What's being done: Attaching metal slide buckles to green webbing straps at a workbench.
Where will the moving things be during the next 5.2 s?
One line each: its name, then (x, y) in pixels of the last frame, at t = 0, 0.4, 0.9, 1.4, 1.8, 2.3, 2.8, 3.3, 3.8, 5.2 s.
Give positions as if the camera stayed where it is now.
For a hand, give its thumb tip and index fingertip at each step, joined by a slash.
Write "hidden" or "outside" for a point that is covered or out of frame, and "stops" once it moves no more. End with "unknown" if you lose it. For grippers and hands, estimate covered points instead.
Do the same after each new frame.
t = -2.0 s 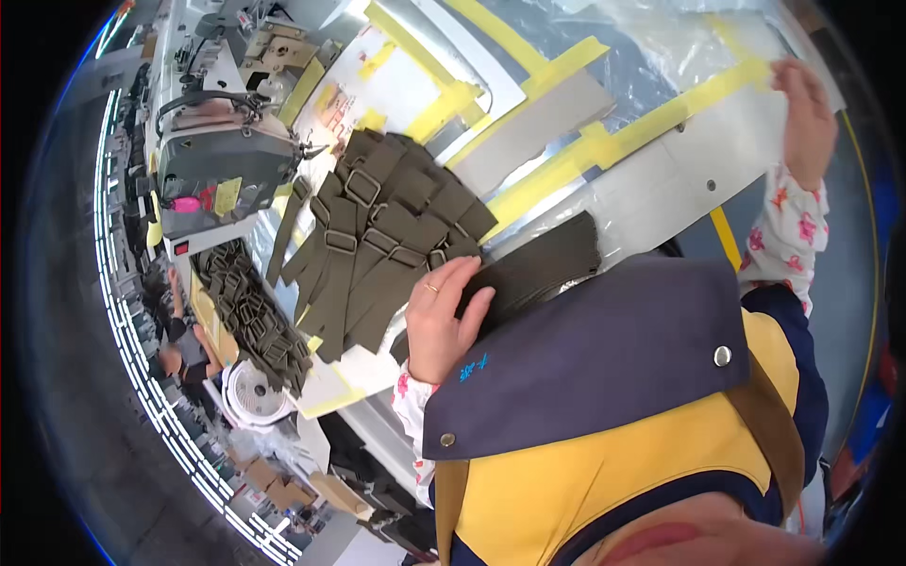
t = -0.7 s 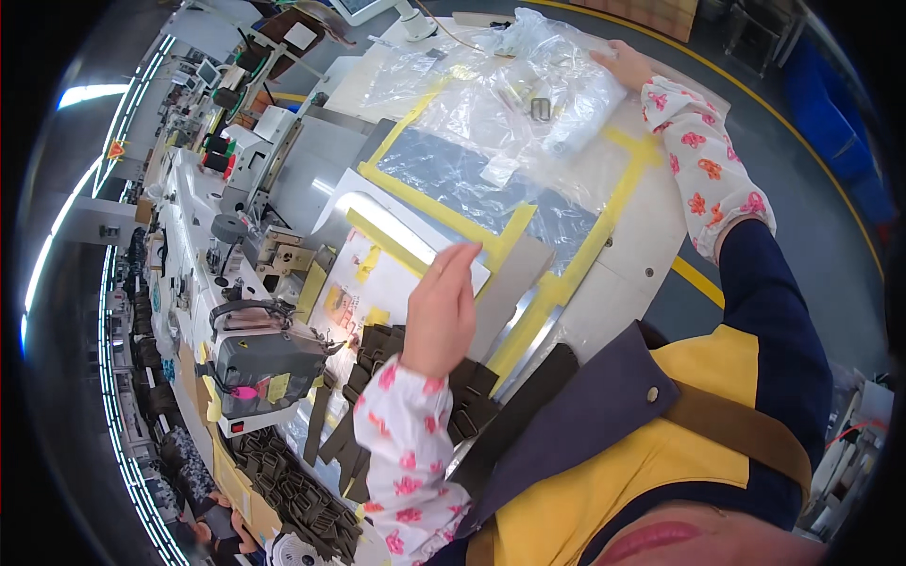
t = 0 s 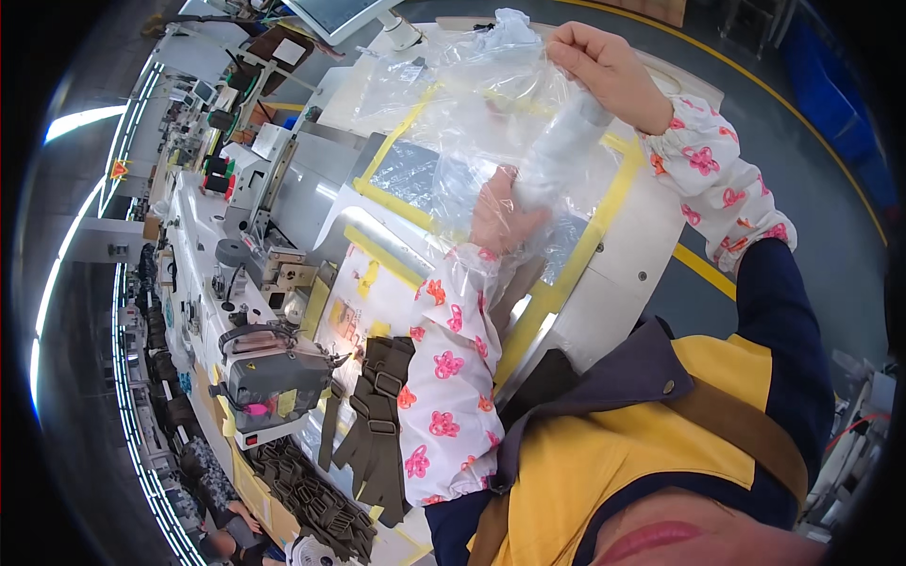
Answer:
clear plastic bag: (503, 127) (568, 118) (563, 144) (570, 103) (570, 103) (570, 103) (495, 156) (452, 385) (463, 378) (535, 523)
white buckle wrapping sheet: (562, 149) (501, 222) (492, 317) (449, 362) (409, 302) (451, 250) (444, 266) stops
left hand: (544, 210)/(520, 174) (487, 291)/(471, 263) (474, 349)/(494, 335) (408, 379)/(429, 354) (377, 344)/(385, 305) (462, 280)/(460, 279) (422, 283)/(381, 265) (342, 529)/(344, 507) (510, 506)/(496, 502) (578, 531)/(572, 535)
right hand: (553, 54)/(555, 62) (623, 40)/(628, 39) (528, 103)/(524, 88) (534, 222)/(491, 193) (546, 201)/(531, 171) (564, 28)/(571, 8) outside (471, 119)/(448, 117) (419, 172)/(406, 186) (589, 353)/(544, 351)

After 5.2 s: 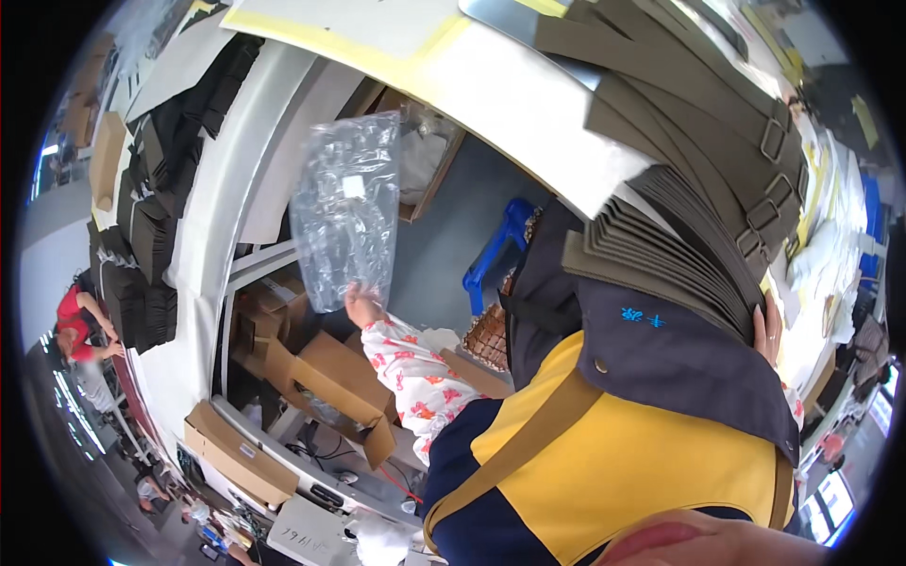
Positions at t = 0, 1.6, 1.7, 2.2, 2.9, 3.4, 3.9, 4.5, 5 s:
white buckle wrapping sheet: (812, 232) (812, 232) (812, 232) (812, 232) (826, 253) (804, 274) (810, 304) (818, 314) (823, 309)
left hand: (365, 280)/(355, 272) (676, 259)/(718, 217) (682, 260)/(724, 223) (692, 174)/(755, 143) (774, 243)/(795, 242) (788, 257)/(802, 255) (802, 279)/(810, 265) (807, 302)/(823, 292) (816, 293)/(824, 295)
right hand: (738, 336)/(759, 305) (717, 324)/(748, 287) (718, 327)/(749, 290) (791, 277)/(811, 259) (828, 269)/(825, 255) (792, 294)/(809, 276) (811, 322)/(819, 324) (821, 315)/(813, 290) (812, 313)/(823, 295)

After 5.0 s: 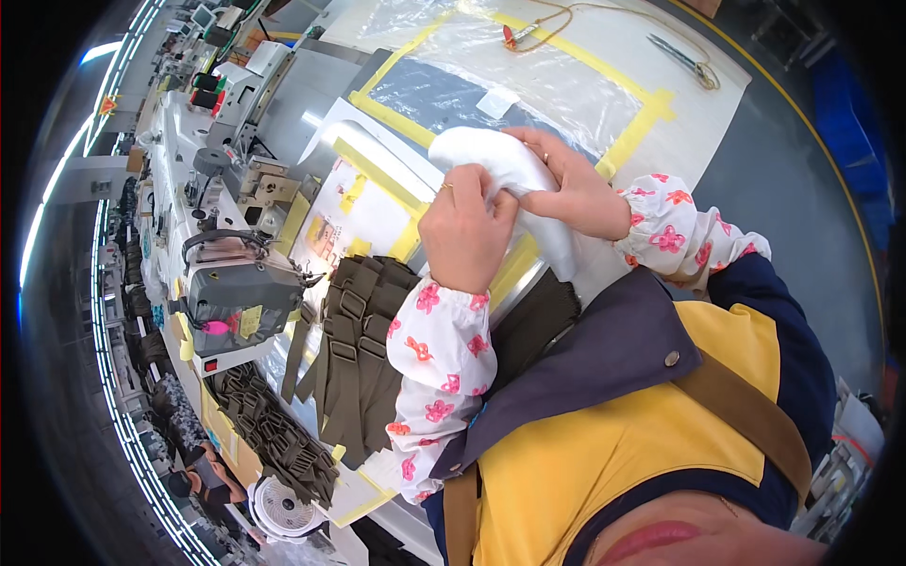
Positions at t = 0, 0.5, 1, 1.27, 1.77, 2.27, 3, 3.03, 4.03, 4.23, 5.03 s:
white buckle wrapping sheet: (512, 173) (520, 203) (537, 150) (522, 141) (538, 130) (544, 107) (545, 104) (544, 103) (565, 120) (559, 131) (545, 144)
metal slide buckle: (440, 245) (440, 245) (440, 245) (440, 245) (440, 245) (440, 245) (440, 245) (440, 245) (440, 245) (440, 245) (484, 282)
left hand: (497, 191)/(489, 186) (492, 181)/(481, 183) (499, 205)/(464, 169) (500, 152)/(498, 144) (497, 125)/(473, 99) (511, 166)/(528, 138) (499, 175)/(516, 152) (498, 176)/(516, 152) (503, 179)/(520, 158) (490, 213)/(505, 193) (487, 290)/(477, 263)
right hand: (524, 194)/(504, 139) (518, 200)/(487, 154) (533, 111)/(508, 120) (576, 72)/(535, 68) (595, 134)/(585, 76) (558, 22)/(558, 27) outside outside (617, 225)/(596, 197) (635, 232)/(623, 206) (543, 208)/(533, 190)

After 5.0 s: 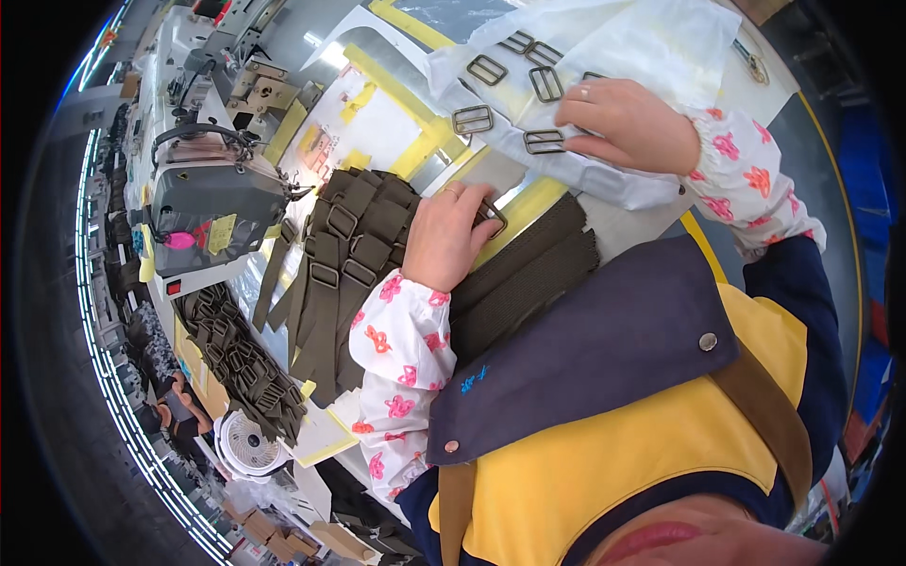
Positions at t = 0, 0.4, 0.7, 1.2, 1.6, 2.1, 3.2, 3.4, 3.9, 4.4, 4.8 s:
metal slide buckle: (490, 216) (476, 193) (514, 158) (554, 179) (536, 230) (487, 237) (457, 231) (444, 226) (431, 225) (365, 288) (365, 288)
green webbing strap: hidden hidden (543, 224) (535, 228) (519, 248) (502, 266) (423, 278) (415, 279) (402, 279) (356, 314) (356, 314)
green webbing strap: hidden hidden hidden hidden hidden hidden (476, 291) (476, 291) (476, 291) (514, 260) (501, 249)
left hand: (494, 225)/(488, 194) (462, 204)/(460, 176) (524, 227)/(524, 216) (522, 233)/(521, 222) (511, 234)/(512, 218) (494, 266)/(482, 260) (386, 347)/(374, 337) (382, 359)/(375, 350) (351, 373)/(346, 364) (477, 292)/(472, 268) (478, 261)/(478, 246)
right hand: (574, 144)/(566, 122) (487, 201)/(491, 187) (528, 163)/(529, 149) (558, 164)/(553, 168) (531, 211)/(531, 219) (497, 233)/(498, 228) (475, 179)/(472, 174) (456, 181)/(453, 178) (448, 177)/(437, 175) (540, 94)/(529, 81) (549, 133)/(543, 120)

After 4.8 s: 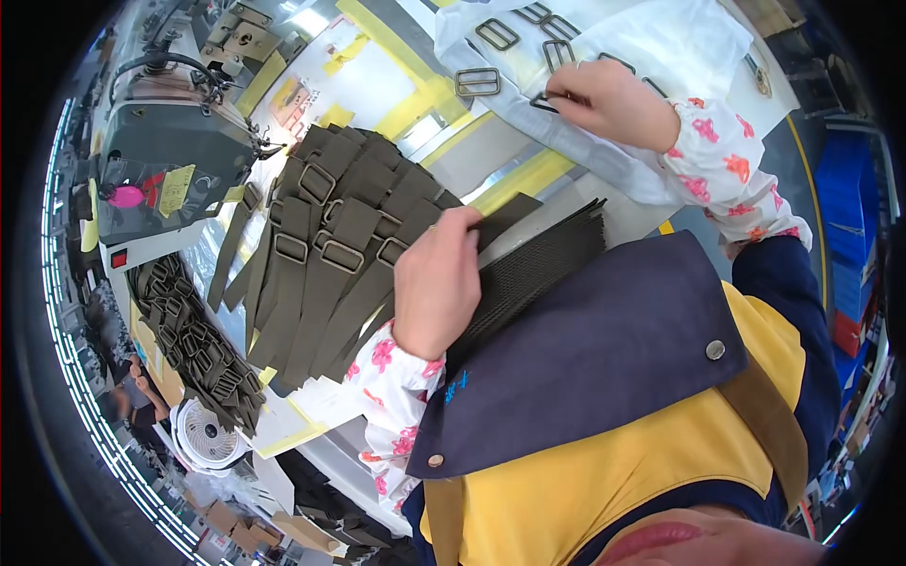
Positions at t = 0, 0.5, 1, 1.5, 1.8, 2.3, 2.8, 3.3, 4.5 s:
metal slide buckle: (548, 102) (507, 175) (513, 217) (454, 236) (455, 240) (454, 288) (318, 252) stops
metal slide buckle: (478, 82) (478, 82) (478, 82) (478, 82) (478, 82) (478, 82) (475, 83) (471, 83) (470, 210)
green webbing strap: (488, 226) (455, 227) (470, 256) (468, 262) (465, 271) (440, 298) (309, 294) stops
green webbing strap: hidden hidden hidden hidden hidden hidden hidden (559, 225) (457, 233)
left hand: (471, 237)/(474, 220) (436, 228)/(432, 218) (452, 249)/(456, 233) (466, 265)/(455, 243) (452, 266)/(448, 253) (459, 281)/(436, 240) (286, 292)/(268, 283) (545, 234)/(545, 219) (449, 231)/(451, 196)
right hand: (558, 109)/(553, 95) (506, 164)/(503, 174) (519, 207)/(521, 201) (464, 234)/(468, 232) (463, 245)/(467, 236) (461, 267)/(455, 256) (412, 131)/(403, 121) (472, 79)/(479, 63) (471, 195)/(466, 195)

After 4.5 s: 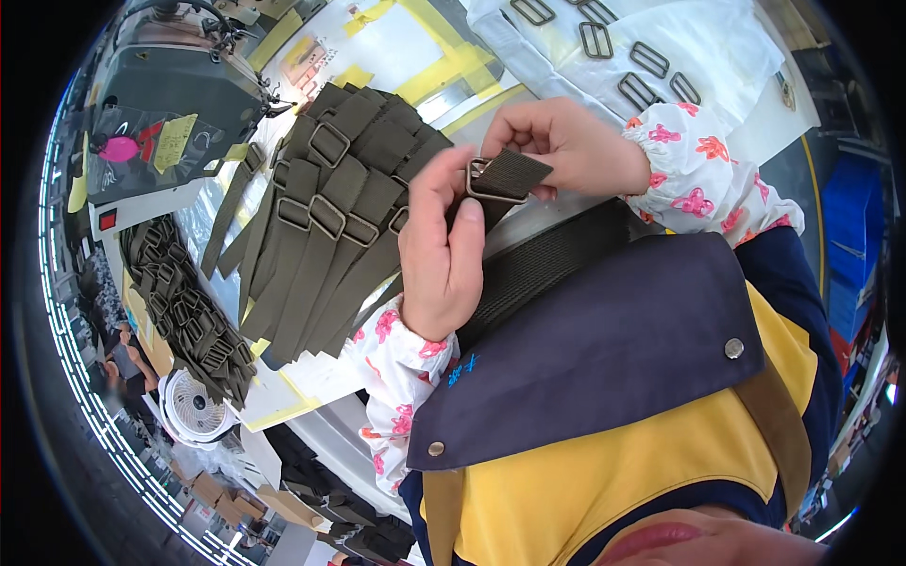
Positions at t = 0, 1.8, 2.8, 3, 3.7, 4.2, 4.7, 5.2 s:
metal slide buckle: (495, 181) (357, 179) (386, 171) stops
metal slide buckle: (595, 40) (595, 40) (564, 57) (578, 166) (519, 185) (483, 198) (457, 239) (391, 177)
green webbing strap: (474, 205) (331, 224) (326, 237) stops
green webbing strap: hidden hidden (517, 170) (486, 189) (505, 221) (469, 229) (430, 261) (363, 218)
left hand: (473, 201)/(478, 163) (271, 287)/(256, 286) (497, 177)/(505, 152) (474, 180)/(471, 166) (516, 217)/(507, 203) (466, 218)/(457, 219) (455, 270)/(436, 242) (320, 276)/(297, 255)
right hand: (497, 165)/(491, 165) (440, 110)/(427, 97) (582, 82)/(585, 71) (589, 154)/(586, 142) (504, 191)/(499, 185) (495, 205)/(499, 196) (495, 185)/(502, 172) (569, 51)/(562, 32)

